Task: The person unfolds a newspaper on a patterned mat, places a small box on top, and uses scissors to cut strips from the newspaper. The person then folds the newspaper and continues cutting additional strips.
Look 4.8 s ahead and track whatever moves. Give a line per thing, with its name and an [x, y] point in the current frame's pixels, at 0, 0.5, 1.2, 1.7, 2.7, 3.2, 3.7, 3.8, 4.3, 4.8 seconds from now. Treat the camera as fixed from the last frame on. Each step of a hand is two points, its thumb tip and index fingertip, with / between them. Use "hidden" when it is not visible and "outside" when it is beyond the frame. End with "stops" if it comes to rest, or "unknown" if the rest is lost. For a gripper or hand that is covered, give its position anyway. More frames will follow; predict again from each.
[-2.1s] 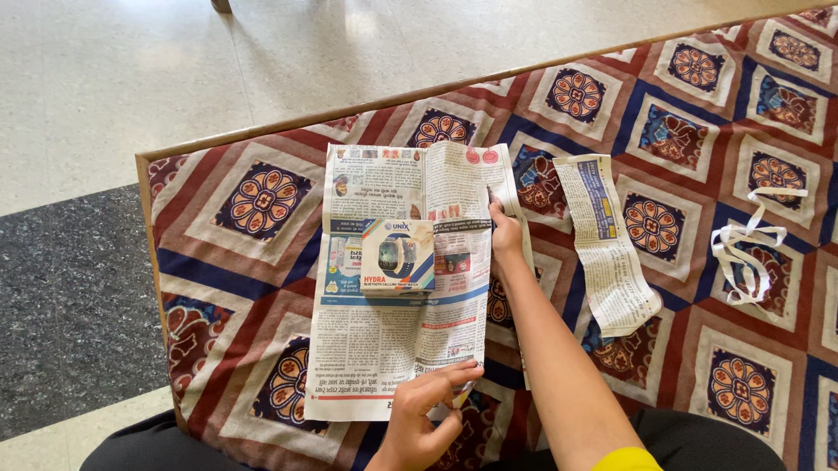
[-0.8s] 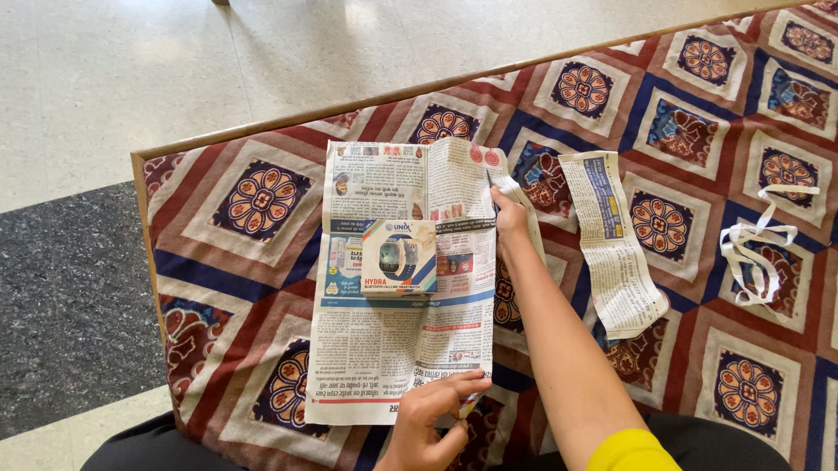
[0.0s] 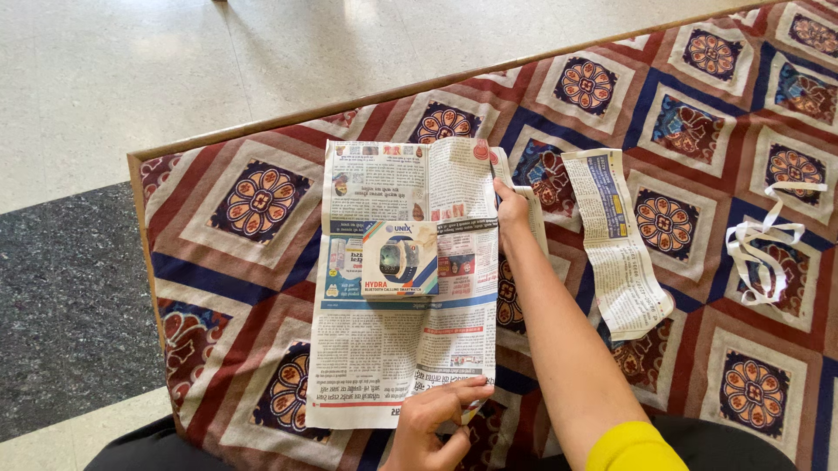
scissors: [496, 183] [504, 173] [519, 200] [563, 219] [518, 191] [514, 187] [511, 185] [510, 185] [501, 181] [496, 177]
narrow newspaper strip: [540, 235] [540, 235] [543, 244] [566, 220] [578, 269] stops
left hand: [458, 426]/[473, 409] [456, 429]/[455, 427] [458, 417]/[450, 417] [454, 412]/[445, 414] [457, 412]/[448, 415] [453, 419]/[450, 416] [443, 422]/[434, 423] stops
right hand: [498, 178]/[482, 182] [501, 173]/[489, 179] [522, 189]/[506, 198] [547, 220]/[563, 212] [514, 191]/[501, 206] [504, 184]/[502, 209] [504, 181]/[498, 204] [502, 179]/[492, 200] [498, 175]/[481, 181] [494, 172]/[479, 178]

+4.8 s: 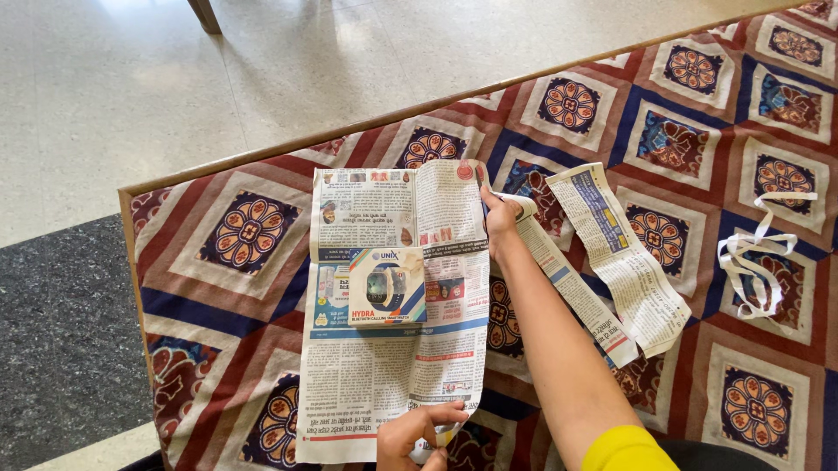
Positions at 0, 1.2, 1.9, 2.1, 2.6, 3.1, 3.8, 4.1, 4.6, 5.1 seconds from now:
newspaper sheet: [395, 310] [398, 309] [385, 316] [389, 320] [397, 307] [397, 307] [378, 320] [389, 318] [380, 320] [394, 320]
smartwatch box: [386, 287] [386, 287] [386, 287] [386, 287] [386, 287] [386, 287] [369, 283] [380, 283] [376, 288] [389, 288]
scissors: [486, 191] [487, 188] [597, 277] [603, 314] [564, 352] [556, 354] stops
narrow newspaper strip: [568, 283] [568, 283] [610, 248] [619, 260] [613, 307] stops
left hand: [438, 448]/[422, 449] [441, 444]/[425, 449] [420, 425]/[412, 428] [414, 419]/[410, 425] [364, 382]/[362, 364] [308, 355]/[291, 342] [286, 301]/[280, 285] [299, 302]/[288, 282] [290, 271]/[289, 258] [301, 257]/[293, 231]
right hand: [485, 186]/[470, 191] [489, 175]/[473, 180] [583, 257]/[595, 255] [579, 281]/[593, 274] [542, 304]/[555, 296] [496, 277]/[500, 278] [467, 320]/[468, 326] [493, 275]/[488, 282] [498, 333]/[498, 335] [533, 321]/[530, 321]

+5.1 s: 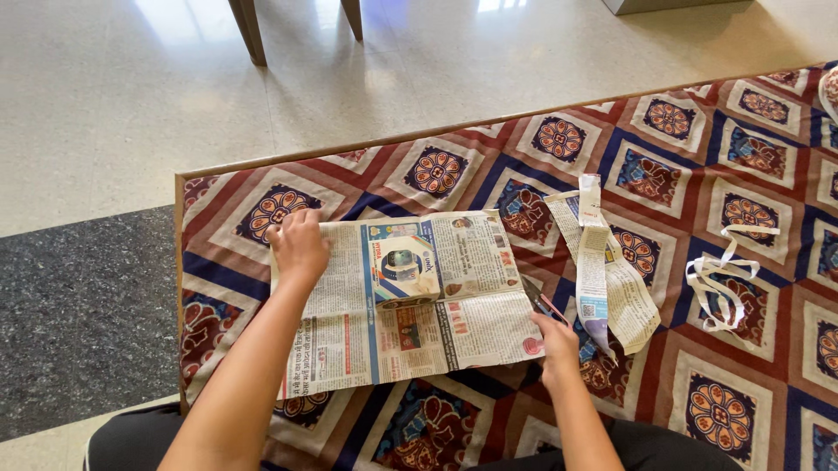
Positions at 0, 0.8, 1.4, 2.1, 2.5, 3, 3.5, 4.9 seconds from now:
newspaper sheet: [403, 300] [399, 300] [405, 313] stops
smartwatch box: [402, 268] [405, 273] [411, 288] [411, 286] [409, 282] [412, 286] [412, 292] [412, 292]
left hand: [324, 238]/[320, 215] [417, 313]/[418, 234] [408, 325]/[393, 253] [364, 367]/[327, 366] [348, 340]/[307, 327] [329, 301]/[305, 286] [344, 313]/[329, 283] [357, 286]/[328, 260]
right hand: [530, 314]/[527, 316] [516, 324]/[524, 313] [518, 321]/[532, 322] [492, 265]/[493, 257] [506, 293]/[508, 290] [480, 310]/[485, 318] [474, 314]/[486, 299] [456, 289]/[471, 256]

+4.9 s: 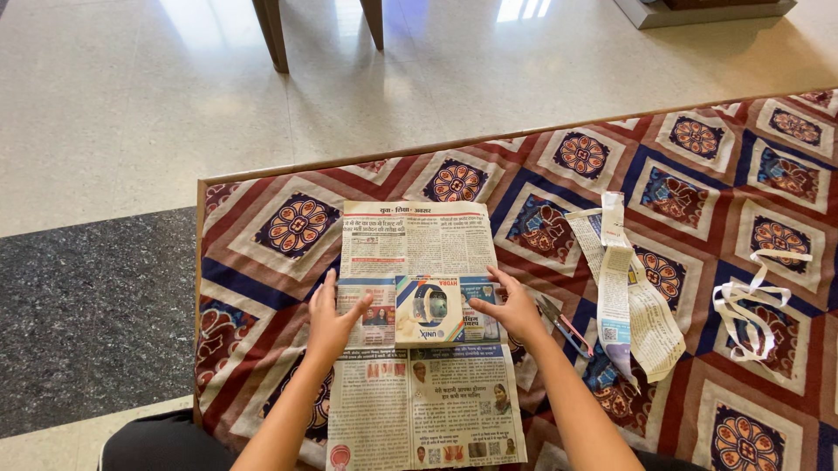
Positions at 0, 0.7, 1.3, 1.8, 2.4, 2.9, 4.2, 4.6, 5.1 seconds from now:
newspaper sheet: [422, 327] [422, 327] [422, 327] [422, 327] [422, 327] [422, 327] [427, 357] [431, 369] [437, 373]
smartwatch box: [429, 309] [424, 310] [425, 312] [428, 319] [429, 309] [442, 331] stops
left hand: [370, 298]/[341, 270] [400, 318]/[392, 294] [370, 293]/[356, 274] [411, 348]/[404, 281] [416, 326]/[401, 262] [395, 304]/[376, 261] [349, 275]/[335, 245] [420, 303]/[429, 290] [422, 326]/[428, 311]
right hand: [470, 303]/[486, 269] [456, 325]/[456, 290] [474, 285]/[486, 260] [459, 299]/[461, 291] [454, 288]/[457, 282] [479, 271]/[481, 264] [508, 273]/[506, 267] [507, 286]/[509, 274] [496, 308]/[500, 302]

